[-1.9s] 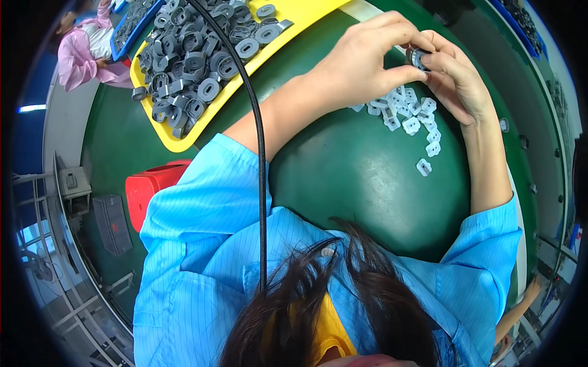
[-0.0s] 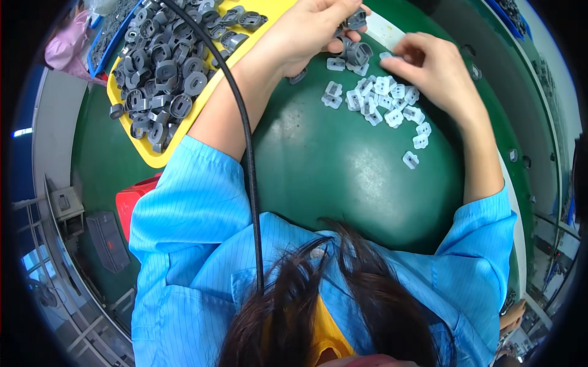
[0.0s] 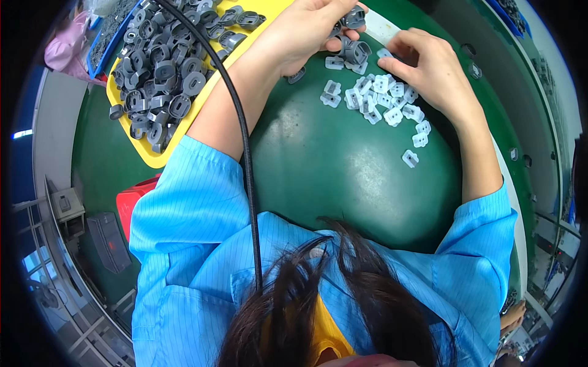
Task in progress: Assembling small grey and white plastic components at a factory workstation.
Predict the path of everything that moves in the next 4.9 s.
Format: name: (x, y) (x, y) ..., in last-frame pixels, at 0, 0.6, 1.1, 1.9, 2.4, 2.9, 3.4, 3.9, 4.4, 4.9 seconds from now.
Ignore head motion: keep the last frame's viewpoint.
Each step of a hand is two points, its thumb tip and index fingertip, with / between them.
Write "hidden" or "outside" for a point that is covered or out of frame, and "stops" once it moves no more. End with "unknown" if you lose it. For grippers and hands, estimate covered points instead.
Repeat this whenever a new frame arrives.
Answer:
grey oval plastic housing: (355, 17) (365, 19) (376, 31) (390, 32) (422, 27) (458, 51) stops
grey oval plastic housing: hidden (344, 32) (354, 39) (359, 17) (361, 24) (362, 31) (369, 30) (379, 38) (390, 46) (391, 56)
white plastic insert: (384, 54) (395, 23) (377, 30) hidden hidden hidden hidden hidden hidden hidden
white plastic insert: hidden hidden hidden hidden hidden hidden (400, 64) (379, 37) (382, 45) (384, 54)
left hand: (349, 1)/(360, 16) (351, 2)/(369, 17) (376, 18)/(379, 29) (378, 20)/(378, 22) (366, 19)/(367, 22) (367, 46)/(364, 27) (372, 50)/(375, 28) (384, 60)/(384, 27) (392, 62)/(397, 32) (379, 69)/(391, 44)
right hand: (392, 60)/(393, 49) (397, 29)/(396, 30) (380, 30)/(383, 22) (387, 34)/(389, 20) (417, 29)/(420, 21) (391, 85)/(377, 70) (406, 69)/(394, 50) (391, 39)/(397, 38) (394, 44)/(389, 38) (391, 58)/(387, 50)

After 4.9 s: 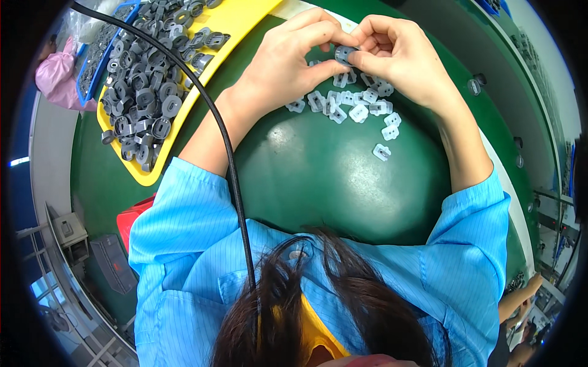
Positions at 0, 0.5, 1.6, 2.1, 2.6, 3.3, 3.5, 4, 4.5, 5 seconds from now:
grey oval plastic housing: (345, 55) (387, 19) (437, 46) (437, 46) (437, 46) hidden hidden hidden hidden hidden
grey oval plastic housing: hidden hidden (310, 27) (322, 31) (328, 46) (341, 52) (348, 50) (355, 43) (363, 37) hidden
white plastic insert: hidden (343, 79) (332, 75) (348, 41) (334, 44) hidden hidden hidden hidden hidden
left hand: (342, 70)/(349, 43) (326, 33)/(317, 3) (322, 35)/(323, 25) (329, 50)/(325, 34) (332, 59)/(328, 37) (345, 67)/(349, 37) (356, 70)/(357, 41) (342, 77)/(361, 54) (359, 51)/(362, 16) (318, 37)/(315, 14)
right hand: (351, 57)/(348, 49) (387, 20)/(385, 13) (342, 79)/(346, 67) (351, 40)/(348, 39) (347, 48)/(345, 38) (347, 53)/(346, 47) (353, 46)/(352, 48) (355, 65)/(348, 52) (367, 34)/(361, 23) (367, 60)/(369, 49)

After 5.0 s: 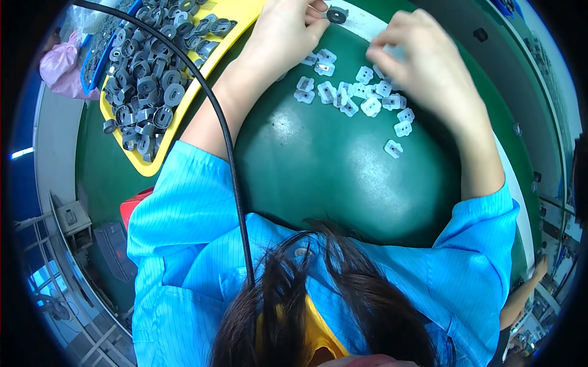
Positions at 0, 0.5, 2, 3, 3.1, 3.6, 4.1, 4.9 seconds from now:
grey oval plastic housing: (336, 15) hidden (376, 43) (421, 32) (424, 32) hidden hidden hidden
grey oval plastic housing: (287, 73) (287, 73) (287, 73) (287, 73) (288, 73) (364, 36) (369, 35) (383, 49)
white plastic insert: (365, 74) (366, 45) (376, 41) hidden hidden hidden hidden hidden
white plastic insert: hidden (381, 71) (381, 71) (381, 71) (381, 68) (372, 34) (371, 34) hidden
left hand: (331, 26)/(328, 2) (345, 15)/outside (371, 59)/(384, 34) (283, 77)/(276, 45) (291, 81)/(282, 50) (373, 53)/(357, 24) (376, 50)/(366, 23) (378, 64)/(385, 39)
right hand: (382, 52)/(385, 41) (373, 44)/(374, 45) (377, 48)/(375, 43) (393, 64)/(391, 49) (384, 70)/(384, 60) (380, 27)/(385, 32) (374, 29)/(376, 23) (386, 51)/(376, 38)

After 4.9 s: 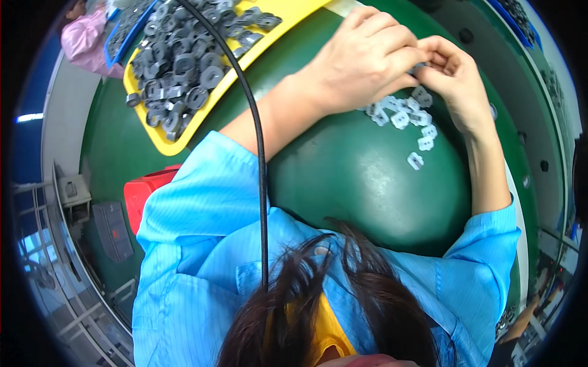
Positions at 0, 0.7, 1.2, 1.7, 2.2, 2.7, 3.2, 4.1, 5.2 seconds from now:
grey oval plastic housing: (416, 68) (457, 70) (483, 73) (483, 73) (483, 73) (483, 73) hidden hidden hidden
grey oval plastic housing: hidden (280, 13) (402, 49) (408, 51) (410, 71) (415, 54) (468, 52) (488, 81) hidden
grey oval plastic housing: hidden hidden (384, 51) (393, 60) (392, 68) (400, 46) (372, 30) (402, 58) (431, 69)
white plastic insert: hidden hidden (416, 99) (409, 51) (409, 70) hidden hidden hidden hidden
white plastic insert: hidden hidden (413, 89) (413, 89) (413, 89) (413, 89) (413, 89) (402, 58) hidden
left hand: (411, 81)/(420, 58) (268, 19)/outside (404, 64)/(394, 39) (404, 62)/(398, 40) (405, 76)/(410, 58) (394, 29)/(408, 37) (382, 47)/(381, 23) (407, 74)/(402, 44) (404, 73)/(417, 45)
right hand: (419, 70)/(411, 56) (452, 47)/(454, 38) (421, 99)/(428, 100) (411, 57)/(413, 58) (414, 70)/(412, 64) (415, 60)/(420, 43) (466, 52)/(475, 45) (407, 61)/(406, 60) (436, 66)/(425, 52)

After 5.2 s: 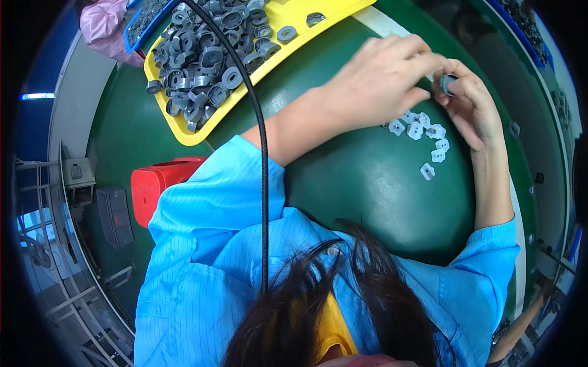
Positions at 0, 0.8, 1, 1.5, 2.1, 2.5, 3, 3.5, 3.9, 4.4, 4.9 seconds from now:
grey oval plastic housing: (447, 84) (502, 93) (502, 93) hidden hidden hidden hidden hidden hidden hidden hidden
grey oval plastic housing: hidden (337, 0) (427, 39) (441, 66) (435, 78) (450, 85) (436, 100) (460, 72) (518, 145) stops
grey oval plastic housing: hidden hidden hidden hidden hidden hidden hidden hidden hidden (397, 30) (396, 63)
white plastic insert: hidden (391, 76) (414, 90) (418, 81) (422, 70) hidden hidden hidden hidden hidden hidden
white plastic insert: hidden hidden hidden hidden hidden hidden hidden (376, 59) (376, 59) (379, 60) (412, 83)
left hand: (422, 86)/(437, 61) (324, 9)/outside (399, 21)/(402, 17) (414, 56)/(419, 47) (422, 87)/(432, 59) (426, 90)/(432, 64) (419, 94)/(445, 80) (369, 28)/(373, 3) (317, 16)/(312, 7) (385, 34)/(386, 18) (388, 72)/(391, 44)
right hand: (452, 82)/(442, 67) (417, 79)/(411, 64) (421, 97)/(415, 78) (433, 74)/(429, 69) (428, 78)/(433, 77) (428, 71)/(425, 66) (434, 94)/(430, 84) (459, 70)/(453, 61) (477, 65)/(483, 51) (390, 70)/(382, 53) (417, 83)/(420, 77)

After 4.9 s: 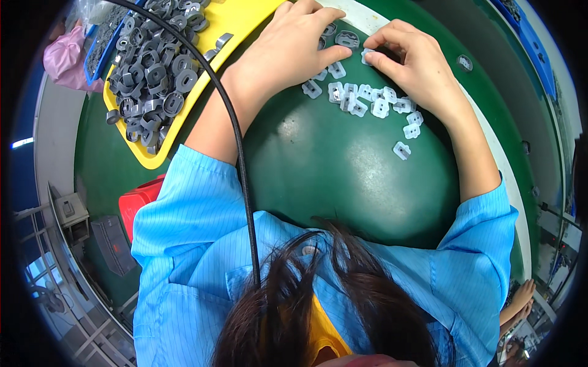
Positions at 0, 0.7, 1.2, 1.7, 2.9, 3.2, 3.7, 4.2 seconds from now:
grey oval plastic housing: hidden (361, 33) (371, 28) (380, 36) (435, 30) (444, 33) stops
grey oval plastic housing: (347, 39) hidden hidden hidden (336, 49) (326, 17) (365, 30) (369, 25)
grey oval plastic housing: hidden hidden hidden hidden hidden (311, 23) (342, 35) (352, 35)
white plastic insert: (368, 57) (383, 35) (373, 27) hidden hidden hidden hidden hidden
white plastic insert: hidden hidden hidden hidden hidden (340, 69) (371, 27) (371, 25)
left hand: (340, 50)/(337, 20) (360, 43)/(366, 18) (374, 44)/(374, 14) (378, 50)/(386, 21) (340, 59)/(327, 29) (329, 29)/(320, 12) (368, 43)/(359, 20) (376, 39)/(366, 14)
right hand: (373, 56)/(377, 50) (391, 33)/(386, 30) (377, 28)/(377, 25) (381, 33)/(376, 26) (430, 29)/(431, 22) (366, 48)/(368, 37) (381, 27)/(373, 23) (374, 26)/(377, 24)

